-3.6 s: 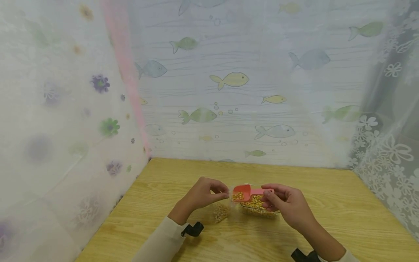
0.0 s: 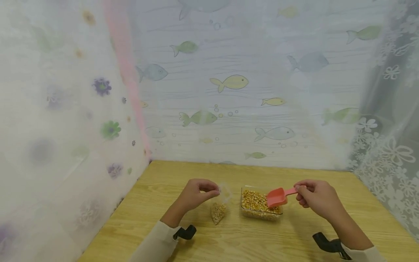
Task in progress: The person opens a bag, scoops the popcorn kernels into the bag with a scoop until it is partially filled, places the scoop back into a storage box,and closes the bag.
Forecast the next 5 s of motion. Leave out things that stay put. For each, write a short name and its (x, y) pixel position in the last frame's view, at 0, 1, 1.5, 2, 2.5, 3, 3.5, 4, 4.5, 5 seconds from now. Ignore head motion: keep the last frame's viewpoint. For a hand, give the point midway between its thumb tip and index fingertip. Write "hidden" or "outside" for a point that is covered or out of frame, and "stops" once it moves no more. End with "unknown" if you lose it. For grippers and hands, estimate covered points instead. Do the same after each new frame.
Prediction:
pink plastic scoop: (280, 196) (271, 201) (264, 199) (264, 200) (268, 197) (262, 197) (252, 196) (247, 197) stops
left hand: (218, 192) (218, 193) (219, 193) (219, 194) (220, 194) (223, 197) stops
right hand: (292, 187) (284, 192) (277, 192) (276, 193) (282, 191) (276, 191) (268, 191) (263, 193) (261, 193) (259, 195)

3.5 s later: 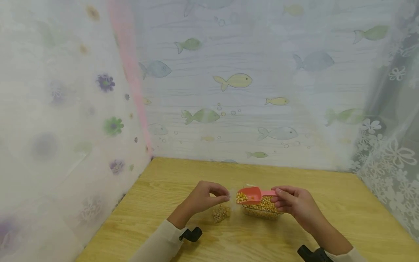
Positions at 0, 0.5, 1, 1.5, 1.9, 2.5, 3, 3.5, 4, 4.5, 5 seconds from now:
pink plastic scoop: (255, 195) (249, 196) (250, 196) (248, 195) (249, 194) (246, 193) (245, 194) (251, 188) (257, 192) (259, 195) (263, 197)
left hand: (227, 197) (227, 197) (227, 197) (227, 197) (227, 197) (226, 195) (225, 194) (222, 190) stops
right hand: (270, 190) (265, 192) (264, 192) (261, 194) (264, 191) (262, 193) (261, 195) (268, 187) (272, 187) (275, 190) (278, 190)

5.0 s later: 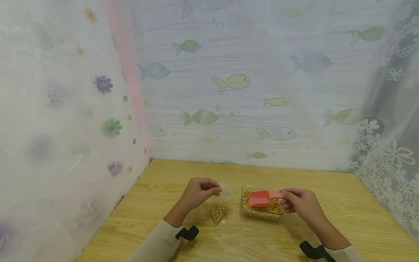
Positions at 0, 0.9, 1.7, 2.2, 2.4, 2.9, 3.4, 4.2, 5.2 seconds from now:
pink plastic scoop: (263, 198) (280, 195) (271, 195) (264, 196) (264, 197) (264, 198) (268, 194) (262, 193) (246, 190)
right hand: (278, 191) (292, 185) (285, 188) (277, 192) (277, 193) (277, 193) (283, 190) (276, 190) (260, 184)

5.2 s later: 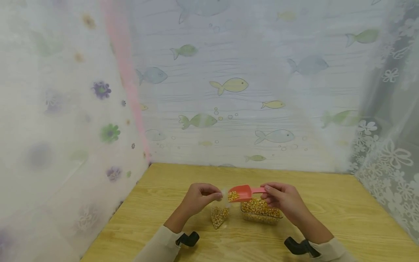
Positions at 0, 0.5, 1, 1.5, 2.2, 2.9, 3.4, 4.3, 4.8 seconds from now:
pink plastic scoop: (245, 193) (241, 193) (239, 192) (238, 192) (236, 192) (239, 194) (240, 192) (243, 189) (253, 188)
right hand: (259, 186) (254, 185) (252, 185) (250, 186) (247, 187) (249, 188) (252, 186) (256, 184) (269, 181)

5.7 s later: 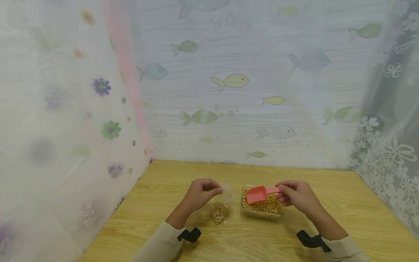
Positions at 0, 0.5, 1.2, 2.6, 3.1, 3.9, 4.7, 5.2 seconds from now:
pink plastic scoop: (261, 194) (276, 193) (281, 194) (266, 195) (264, 195) (267, 192) (253, 189) (243, 191)
right hand: (275, 186) (285, 182) (289, 182) (279, 189) (276, 189) (281, 186) (268, 183) (257, 186)

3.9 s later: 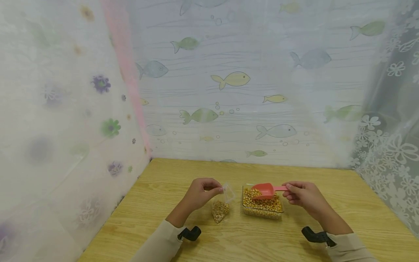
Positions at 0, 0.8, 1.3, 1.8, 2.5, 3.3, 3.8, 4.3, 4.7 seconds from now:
pink plastic scoop: (268, 191) (254, 188) (244, 191) (241, 190) (239, 189) (239, 188) (244, 185) (255, 187) (260, 189)
right hand: (282, 185) (268, 182) (258, 185) (254, 186) (250, 190) (251, 190) (259, 183) (272, 181) (275, 182)

